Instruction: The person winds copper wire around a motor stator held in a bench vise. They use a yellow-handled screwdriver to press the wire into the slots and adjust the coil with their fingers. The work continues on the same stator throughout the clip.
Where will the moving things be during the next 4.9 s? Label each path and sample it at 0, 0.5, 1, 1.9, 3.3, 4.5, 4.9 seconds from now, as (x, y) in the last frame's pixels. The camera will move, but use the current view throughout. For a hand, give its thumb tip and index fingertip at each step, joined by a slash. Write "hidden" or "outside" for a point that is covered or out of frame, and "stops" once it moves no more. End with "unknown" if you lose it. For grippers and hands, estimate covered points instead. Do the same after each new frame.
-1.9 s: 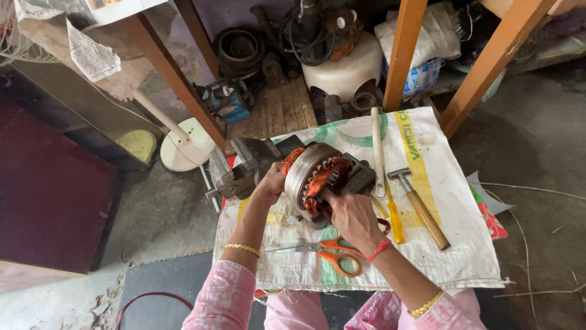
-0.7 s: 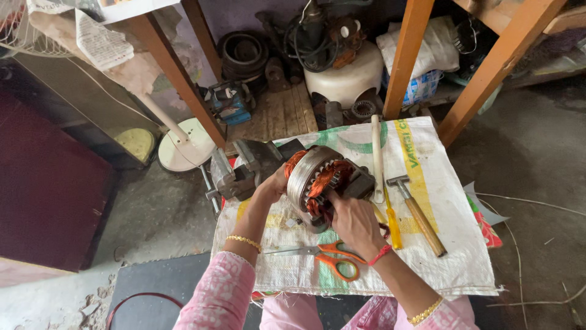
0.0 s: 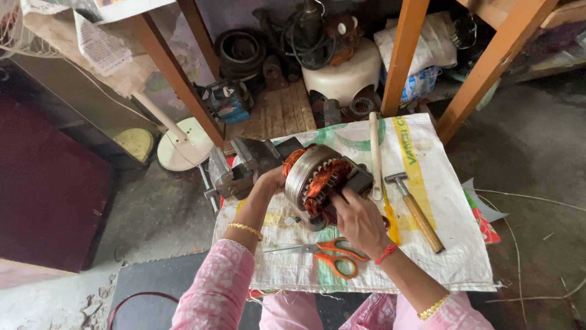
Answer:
yellow-handled screwdriver: (389, 215) (389, 215) (389, 215) (389, 215) (393, 211) (364, 213) (377, 214)
dark red copper wire coil: (366, 225) (330, 215) (328, 213) (325, 206) (354, 221) stops
left hand: (306, 176)/(308, 175) (310, 173)/(314, 171) (309, 173)/(312, 173) (310, 166)/(318, 166) (313, 167)/(318, 168) (315, 167)/(322, 163) (316, 167)/(322, 164)
right hand: (341, 209)/(333, 196) (337, 212)/(339, 205) (339, 211)/(332, 196) (332, 206)/(335, 205) (390, 218)/(400, 202) (387, 230)/(370, 210) (397, 234)/(385, 214)

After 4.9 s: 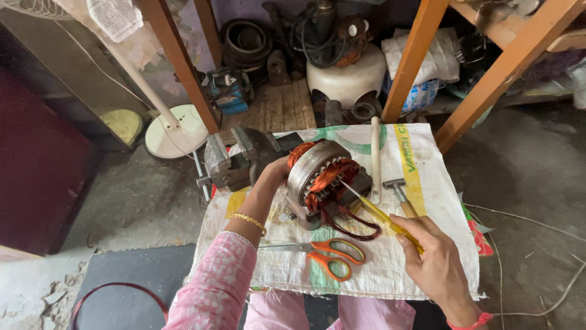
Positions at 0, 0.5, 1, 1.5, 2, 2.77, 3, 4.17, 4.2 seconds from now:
yellow-handled screwdriver: (382, 216) (395, 220) (399, 239) (399, 239) (399, 239) (399, 239) hidden hidden hidden
thin bamboo stick: (375, 213) (375, 213) (371, 215) (389, 177) (354, 163) (381, 152) (353, 175) (344, 189) (345, 190)
left hand: (317, 165)/(323, 162) (317, 165)/(323, 161) (316, 165)/(322, 161) (313, 171)/(315, 162) (308, 169)/(313, 159) (313, 169)/(315, 153) (315, 178)/(314, 151) (310, 165)/(309, 154) (310, 165)/(309, 154)
right hand: (400, 238)/(390, 217) (408, 236)/(406, 219) (369, 226)/(370, 211) (391, 181)/(391, 183) (351, 165)/(354, 164) (382, 143)/(381, 145) (359, 179)/(357, 176) (359, 199)/(349, 192) (359, 200)/(351, 193)

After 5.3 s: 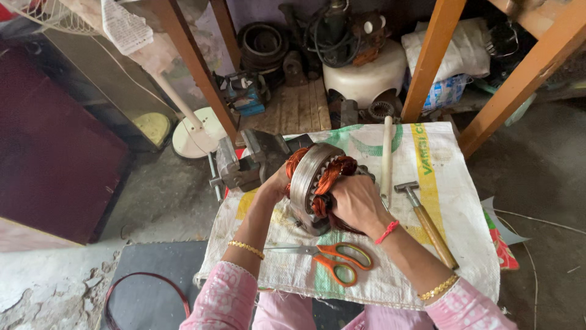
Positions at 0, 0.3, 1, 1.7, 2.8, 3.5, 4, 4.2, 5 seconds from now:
left hand: (309, 162)/(314, 153) (314, 172)/(317, 159) (316, 171)/(322, 156) (316, 170)/(319, 159) (319, 174)/(320, 152) (316, 171)/(319, 153) (318, 177)/(320, 154) (316, 170)/(319, 154) (316, 165)/(320, 156)
right hand: (344, 200)/(345, 203) (336, 202)/(337, 202) (343, 210)/(330, 194) (352, 202)/(337, 190) (335, 208)/(331, 195) (348, 204)/(337, 196) (392, 209)/(389, 205) (388, 211)/(385, 200) (338, 217)/(336, 203)

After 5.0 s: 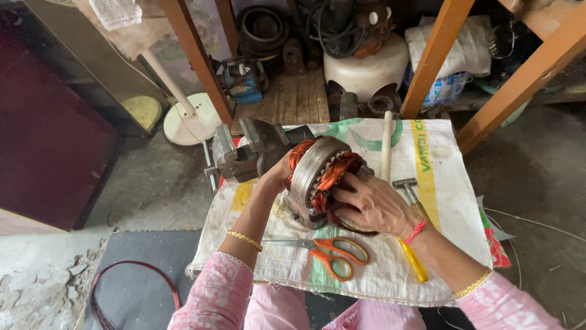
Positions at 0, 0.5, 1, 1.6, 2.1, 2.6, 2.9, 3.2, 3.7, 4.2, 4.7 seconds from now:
dark red copper wire coil: (348, 225) (343, 221) (331, 218) (325, 216) (327, 212) (333, 218) (339, 229) (341, 230) (372, 237) (382, 230) (368, 206)
left hand: (316, 159)/(320, 150) (317, 166)/(321, 151) (318, 172)/(320, 148) (314, 161)/(319, 148) (313, 175)/(322, 147) (315, 163)/(317, 144) (312, 155)/(316, 149) (306, 163)/(310, 158) (349, 252)/(359, 227) (360, 224)/(362, 216) (354, 224)/(358, 213)
right hand: (339, 213)/(338, 198) (333, 215)/(327, 194) (334, 208)/(335, 193) (333, 209)/(334, 190) (332, 208)/(336, 198) (334, 211)/(337, 198) (345, 211)/(342, 203) (346, 215)/(345, 208) (367, 236)/(359, 231) (379, 240)/(390, 205) (366, 199)/(370, 188)

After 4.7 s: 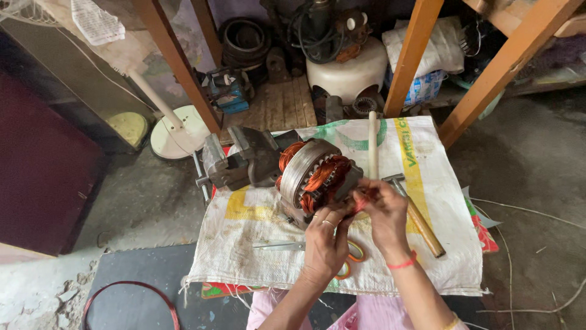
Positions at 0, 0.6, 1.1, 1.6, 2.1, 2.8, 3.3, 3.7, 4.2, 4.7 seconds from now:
dark red copper wire coil: (359, 199) (339, 196) (351, 195) (355, 188) stops
left hand: (347, 220)/(351, 208) (348, 219)/(341, 209) (273, 176)/(272, 172) (289, 175)/(295, 166) (296, 172)/(295, 174) (293, 170)/(293, 174) (289, 169)/(284, 166) (291, 171)/(290, 176) (290, 169)/(286, 166) (286, 171)/(286, 165)
right hand: (358, 197)/(361, 185) (342, 191)/(338, 185) (357, 198)/(357, 186) (314, 228)/(327, 188) (321, 223)/(332, 182) (322, 221)/(324, 187) (323, 219)/(329, 188) (325, 217)/(332, 193) (319, 220)/(336, 196) (317, 213)/(330, 181)

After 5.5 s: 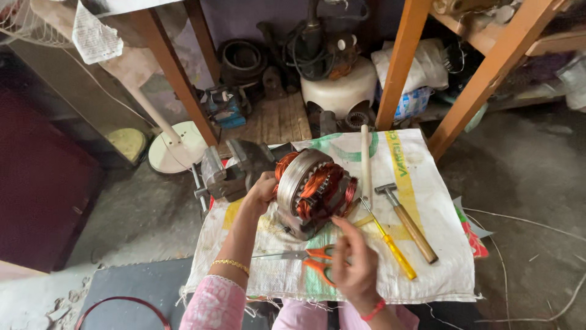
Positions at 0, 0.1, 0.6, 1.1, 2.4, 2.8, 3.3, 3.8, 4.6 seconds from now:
dark red copper wire coil: (348, 195) (348, 195) (331, 197) (321, 196) (321, 205) (317, 206) (326, 198) stops
left hand: (287, 178)/(288, 184) (286, 180)/(288, 184) (287, 182)/(290, 181) (287, 182)/(291, 181) (279, 189)/(286, 178) (294, 189)/(300, 176) (290, 189)/(288, 187) (293, 187)/(291, 185) (293, 188)/(293, 163)
right hand: (339, 240)/(343, 222) (358, 224)/(362, 213) (334, 204)/(332, 196) (331, 201)/(326, 184) (336, 210)/(326, 199) (333, 213)/(329, 212) (334, 206)/(332, 194) (330, 210)/(326, 197) (326, 213)/(323, 203)

